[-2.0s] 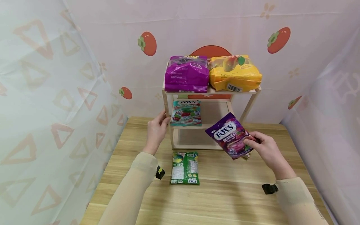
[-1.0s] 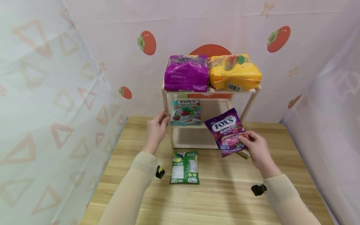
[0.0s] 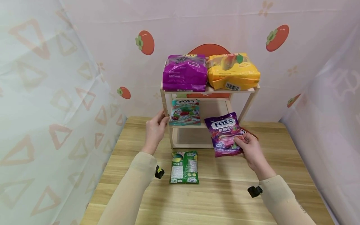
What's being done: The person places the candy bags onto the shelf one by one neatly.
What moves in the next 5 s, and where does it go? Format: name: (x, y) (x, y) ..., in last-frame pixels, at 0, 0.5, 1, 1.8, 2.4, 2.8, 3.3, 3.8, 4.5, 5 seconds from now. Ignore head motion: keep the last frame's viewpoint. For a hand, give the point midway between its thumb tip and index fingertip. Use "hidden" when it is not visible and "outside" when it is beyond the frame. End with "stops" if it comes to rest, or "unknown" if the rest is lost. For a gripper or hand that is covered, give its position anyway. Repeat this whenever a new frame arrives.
purple Fox's berries candy bag: (225, 134) (224, 135) (224, 133) (223, 130) (221, 127) (220, 127) (219, 126) (219, 125) stops
right hand: (234, 139) (234, 138) (234, 136) (234, 134) (233, 134) (228, 134) (227, 133) (227, 132) (222, 133) (221, 131)

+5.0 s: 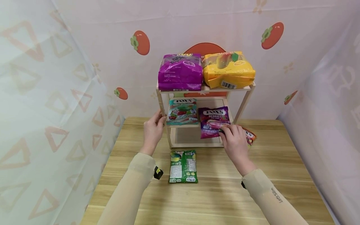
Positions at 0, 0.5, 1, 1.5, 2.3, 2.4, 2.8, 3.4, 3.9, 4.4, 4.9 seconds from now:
purple Fox's berries candy bag: (214, 122) (214, 122) (214, 122) (215, 122) (214, 120) (214, 119) (214, 118) (214, 117) (214, 116) stops
right hand: (218, 130) (215, 132) (212, 135) (212, 134) (213, 131) (213, 130) (213, 129) (213, 128) stops

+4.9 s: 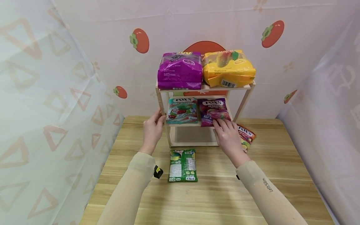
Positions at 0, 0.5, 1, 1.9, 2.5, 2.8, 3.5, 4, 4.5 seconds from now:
left hand: (160, 111) (160, 111) (160, 111) (160, 111) (160, 111) (160, 111) (160, 111) (161, 117) (164, 135)
right hand: (211, 125) (210, 125) (210, 125) (210, 125) (217, 129) (228, 130) (241, 116) (239, 110) (237, 110)

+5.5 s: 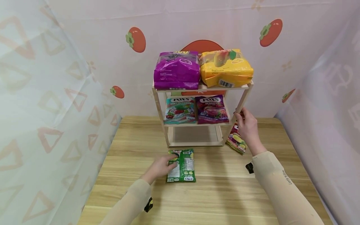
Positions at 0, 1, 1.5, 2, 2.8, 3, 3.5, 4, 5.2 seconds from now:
left hand: (175, 161) (176, 174) (176, 176) (173, 179) (172, 174) (174, 172) (174, 173) (175, 171) (176, 164)

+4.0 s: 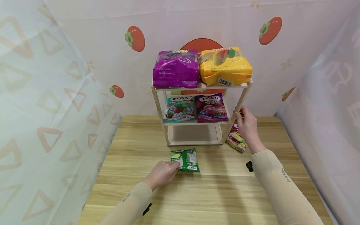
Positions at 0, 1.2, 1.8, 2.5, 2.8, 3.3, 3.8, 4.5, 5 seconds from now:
left hand: (175, 170) (176, 163) (172, 154) (166, 149) (166, 151) (166, 154) (165, 156) (165, 166) (172, 178)

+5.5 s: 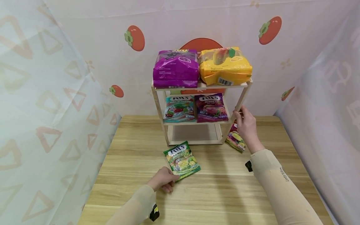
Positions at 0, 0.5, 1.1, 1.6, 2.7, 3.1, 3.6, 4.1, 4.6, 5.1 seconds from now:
green Fox's candy bag: (182, 161) (182, 162) (182, 162) (182, 158) (181, 156) (182, 156) (185, 157) (184, 153) (181, 150) (180, 150)
left hand: (174, 182) (174, 183) (174, 181) (173, 174) (169, 165) (170, 164) (172, 164) (173, 161) (170, 158) (167, 157)

